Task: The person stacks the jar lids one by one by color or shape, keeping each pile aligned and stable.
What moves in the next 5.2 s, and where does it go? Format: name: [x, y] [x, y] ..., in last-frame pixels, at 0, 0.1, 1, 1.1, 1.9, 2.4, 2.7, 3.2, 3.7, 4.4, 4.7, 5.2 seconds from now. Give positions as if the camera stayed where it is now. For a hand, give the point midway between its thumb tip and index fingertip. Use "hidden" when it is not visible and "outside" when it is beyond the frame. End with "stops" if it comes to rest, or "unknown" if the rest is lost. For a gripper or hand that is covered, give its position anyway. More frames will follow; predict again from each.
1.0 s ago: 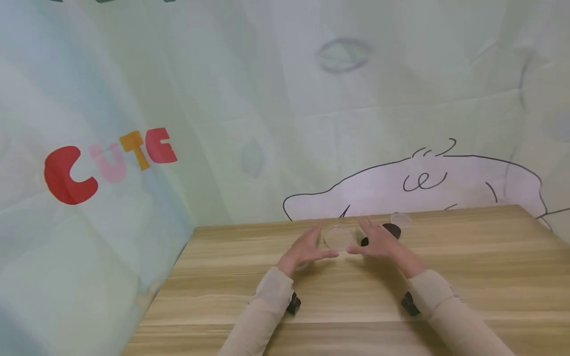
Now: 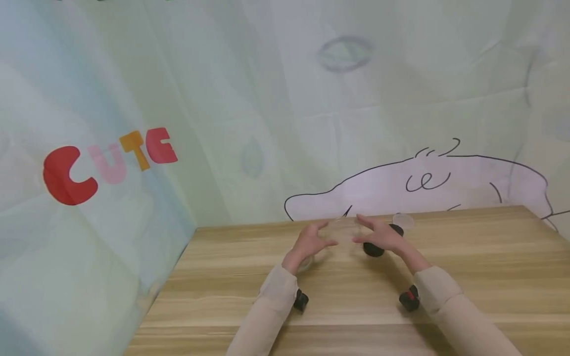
large clear lid: [344, 230] [348, 230] [385, 269] [385, 269] [383, 268] stops
left hand: [323, 230] [326, 229] [366, 263] [366, 264] [364, 266] [362, 265] [343, 245] [282, 233] [266, 241] [278, 250] stops
right hand: [342, 226] [346, 225] [383, 259] [382, 258] [377, 261] [377, 260] [378, 243] [321, 230] [294, 242] [297, 244] [297, 253] [294, 249]

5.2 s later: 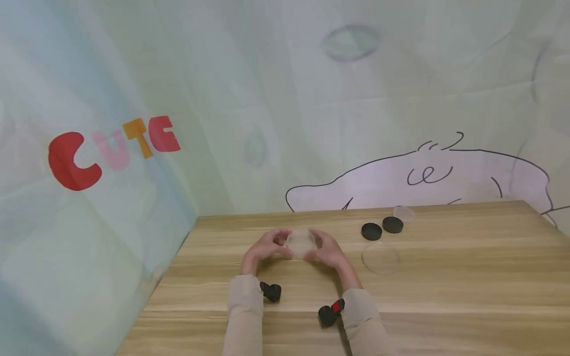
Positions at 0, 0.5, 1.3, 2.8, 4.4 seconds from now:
medium clear lid: [301, 243] [300, 226] [349, 214] [381, 254] [386, 254]
left hand: [282, 242] [280, 223] [324, 212] [362, 251] [369, 207]
right hand: [295, 240] [296, 225] [343, 212] [374, 253] [403, 214]

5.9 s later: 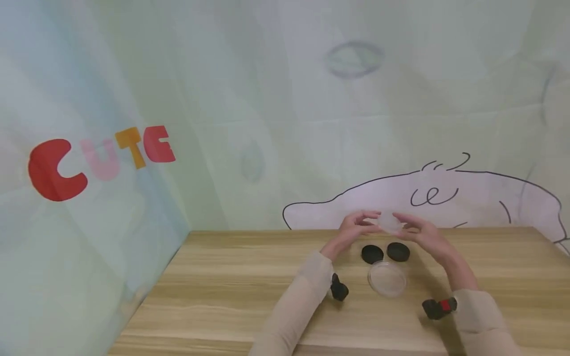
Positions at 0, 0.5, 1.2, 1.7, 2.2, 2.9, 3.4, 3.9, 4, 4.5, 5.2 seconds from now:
small clear lid: [389, 222] [388, 259] [387, 272] [388, 274] stops
black jar lid: [372, 254] [372, 254] [372, 254] [372, 254] [372, 254] [372, 254] [372, 254] [372, 253] [371, 253] [360, 239] [322, 256]
left hand: [368, 223] [367, 255] [366, 269] [367, 271] [368, 271] [352, 243] [352, 251] [354, 253] [354, 251] [343, 240] [306, 254]
right hand: [382, 223] [378, 256] [378, 271] [378, 272] [380, 270] [380, 243] [372, 250] [368, 251] [368, 250] [357, 235] [320, 252]

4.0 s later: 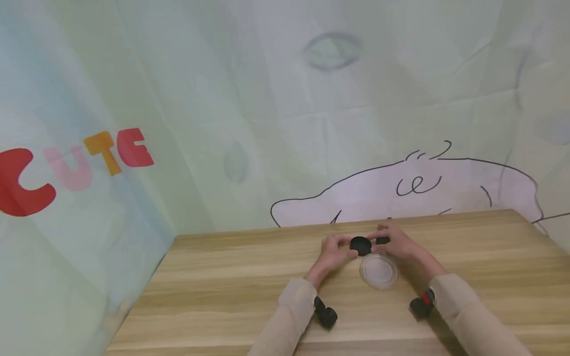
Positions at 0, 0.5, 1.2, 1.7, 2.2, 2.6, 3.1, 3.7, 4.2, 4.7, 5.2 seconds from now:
black jar lid: [360, 246] [349, 234] [312, 253] [308, 264] [308, 270] stops
left hand: [344, 245] [332, 235] [296, 252] [291, 261] [292, 267] [293, 268] [291, 266] [339, 226] [360, 231] [360, 236] [365, 238]
right hand: [357, 243] [346, 229] [310, 249] [305, 261] [307, 268] [307, 268] [308, 266] [357, 218] [379, 225] [383, 236] [379, 239]

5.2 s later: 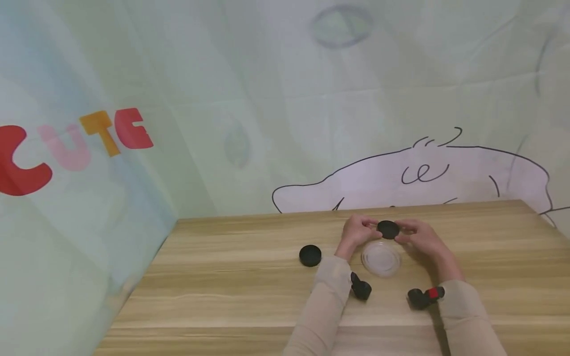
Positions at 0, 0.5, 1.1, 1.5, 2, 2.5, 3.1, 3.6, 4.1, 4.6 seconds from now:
black jar lid: [387, 229] [387, 227] [383, 206] [368, 196] [331, 220] [315, 236] [310, 251] [309, 253] [310, 253] hidden
left hand: [368, 227] [368, 224] [364, 204] [347, 197] [312, 219] [299, 235] [294, 249] [294, 252] [296, 254] unknown
right hand: [382, 229] [380, 227] [377, 207] [362, 197] [326, 216] [308, 233] [302, 246] stops

